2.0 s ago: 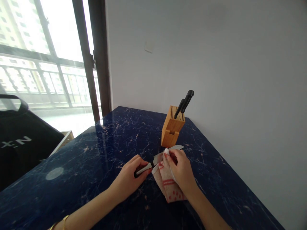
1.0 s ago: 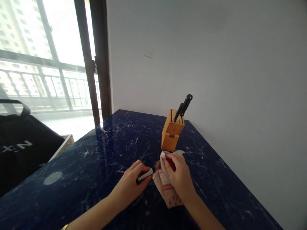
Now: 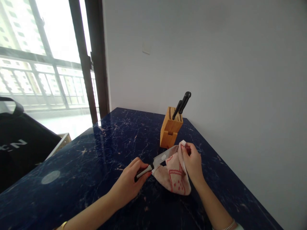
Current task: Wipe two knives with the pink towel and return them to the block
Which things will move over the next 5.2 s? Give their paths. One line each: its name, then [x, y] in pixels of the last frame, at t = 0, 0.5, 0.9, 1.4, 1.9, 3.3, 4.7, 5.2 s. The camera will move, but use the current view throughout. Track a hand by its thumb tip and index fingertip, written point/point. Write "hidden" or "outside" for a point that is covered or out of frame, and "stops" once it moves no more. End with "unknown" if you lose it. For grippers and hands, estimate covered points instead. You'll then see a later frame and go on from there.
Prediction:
pointed knife with black and steel handle: [159, 159] [159, 158] [161, 159] [158, 159] [155, 159] [151, 140] [139, 155] [139, 156]
pink patterned towel: [175, 173] [175, 173] [178, 172] [170, 181] [164, 181] hidden [156, 179] [160, 179]
left hand: [149, 171]/[149, 171] [150, 170]/[149, 170] [150, 172]/[150, 172] [149, 171]/[149, 170] [149, 167]/[147, 171] [142, 158]/[148, 158] [137, 151]/[139, 167] [137, 153]/[137, 166]
right hand: [182, 146]/[182, 145] [183, 145]/[184, 145] [189, 143]/[190, 144] [168, 153]/[166, 152] [162, 158]/[161, 155] unknown

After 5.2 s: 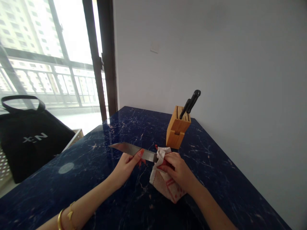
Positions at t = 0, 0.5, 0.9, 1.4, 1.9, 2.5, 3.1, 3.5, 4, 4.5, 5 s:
pointed knife with black and steel handle: [145, 154] [144, 152] [144, 154] [144, 154] [147, 143] [144, 152] [146, 154] [143, 152] [145, 152] [148, 156] [148, 156]
left hand: [142, 151]/[143, 164] [140, 148]/[144, 162] [141, 150]/[144, 164] [140, 150]/[145, 162] [144, 150]/[141, 157] [141, 147]/[143, 148] [143, 150]/[141, 157] [140, 148]/[140, 153] [142, 150]/[143, 152] [149, 156]/[151, 155] [150, 158]/[152, 155]
right hand: [159, 166]/[160, 165] [160, 162]/[160, 164] [163, 159]/[161, 163] [161, 161]/[158, 157] [164, 158]/[162, 155] [162, 161]/[158, 165] [159, 165]/[159, 161] [160, 164]/[160, 159] [161, 164]/[160, 161] [161, 162]/[161, 166] [159, 164]/[159, 167]

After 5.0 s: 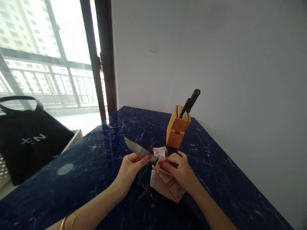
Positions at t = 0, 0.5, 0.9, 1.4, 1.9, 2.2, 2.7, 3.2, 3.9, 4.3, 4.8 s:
pointed knife with black and steel handle: [149, 155] [148, 155] [148, 155] [148, 155] [146, 152] [149, 157] [144, 149] [143, 148] [140, 145] [136, 142] [145, 146]
pink patterned towel: [165, 180] [165, 181] [163, 181] [164, 181] [167, 180] [166, 181] [168, 180] [167, 180] [169, 179] [169, 179] [170, 176]
left hand: [151, 157]/[153, 155] [146, 151]/[147, 151] [146, 152]/[146, 156] [147, 152]/[149, 151] [144, 148]/[146, 147] [150, 156]/[152, 154] [140, 145]/[142, 144] [140, 144]/[140, 144] [135, 142]/[135, 145] [129, 138]/[128, 143] [137, 144]/[137, 143]
right hand: [160, 163]/[160, 166] [160, 166]/[160, 161] [158, 165]/[159, 162] [158, 167]/[159, 163] [164, 168]/[163, 165] [158, 171]/[159, 167] [162, 165]/[162, 161] [164, 162]/[163, 157] [168, 158]/[166, 158] [170, 156]/[170, 151] [164, 149]/[162, 144]

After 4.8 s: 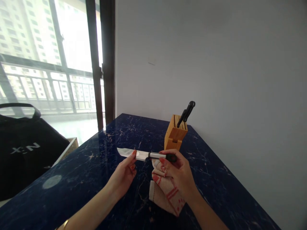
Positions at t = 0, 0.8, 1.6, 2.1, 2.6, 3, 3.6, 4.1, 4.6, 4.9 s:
pointed knife with black and steel handle: [144, 155] [193, 103] [193, 105] [195, 106] [180, 119] stops
cleaver with black handle: [189, 110] [189, 110] [189, 110] [189, 110] [189, 110] [189, 110] [191, 110] [190, 112] [245, 92] hidden
left hand: [136, 154]/[136, 153] [141, 162]/[138, 173] [142, 163]/[138, 176] [142, 163]/[137, 175] [143, 163]/[138, 177] [142, 162]/[138, 176] [146, 164]/[142, 179] [145, 165]/[141, 178] [145, 166]/[141, 179] [147, 168]/[144, 185]
right hand: [162, 159]/[161, 154] [204, 83]/[207, 87] [202, 87]/[206, 90] [205, 90]/[207, 92] [175, 108]/[182, 105] [174, 106]/[179, 105] [186, 112]/[189, 111] [189, 106]/[190, 107] [263, 42]/[254, 50] [283, 72]/[268, 84]

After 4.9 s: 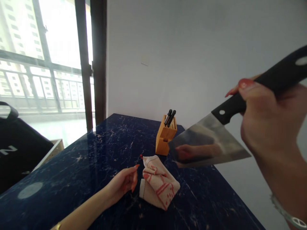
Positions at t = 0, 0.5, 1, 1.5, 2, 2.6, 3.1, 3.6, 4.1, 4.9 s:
cleaver with black handle: [218, 128] [145, 166] [147, 156] [140, 158] [138, 154] [139, 148] [140, 144] [145, 148] [155, 158] [153, 162]
pink patterned towel: [158, 183] [158, 183] [158, 183] [158, 183] [156, 182] [158, 182] [158, 182] [167, 177] [171, 178] [162, 184]
left hand: [138, 167]/[135, 183] [135, 172]/[149, 188] [143, 170]/[154, 170] [142, 169]/[148, 171] [139, 166]/[143, 170] [134, 157]/[136, 162] [127, 156]/[132, 164] [131, 161]/[135, 170] [140, 169]/[141, 179] [141, 170]/[138, 181]
right hand: [243, 82]/[234, 91] [154, 182]/[150, 171] [148, 186]/[140, 181] [149, 183]/[143, 174] [160, 170]/[156, 163] [161, 166]/[160, 167] [164, 163]/[163, 162] [178, 156]/[180, 157] [185, 158]/[190, 156] [165, 163]/[160, 158]

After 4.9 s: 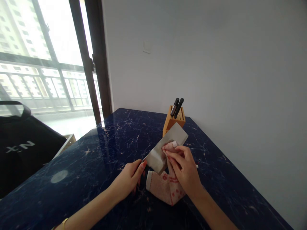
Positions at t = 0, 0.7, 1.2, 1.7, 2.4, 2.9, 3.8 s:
cleaver with black handle: [159, 155] [155, 151] [158, 153] [158, 156] [158, 157] [167, 147] [165, 148]
pink patterned towel: [169, 182] [166, 182] [176, 170] [182, 166] [172, 173] [179, 167] [178, 169]
left hand: [146, 164]/[144, 175] [145, 161]/[144, 172] [145, 161]/[143, 173] [147, 163]/[144, 174] [146, 162]/[146, 176] [145, 159]/[147, 179] [144, 159]/[145, 183]
right hand: [173, 157]/[167, 151] [168, 161]/[160, 149] [187, 150]/[186, 140] [189, 149]/[188, 141] [171, 154]/[166, 148] [158, 166]/[151, 161] [156, 171]/[147, 163]

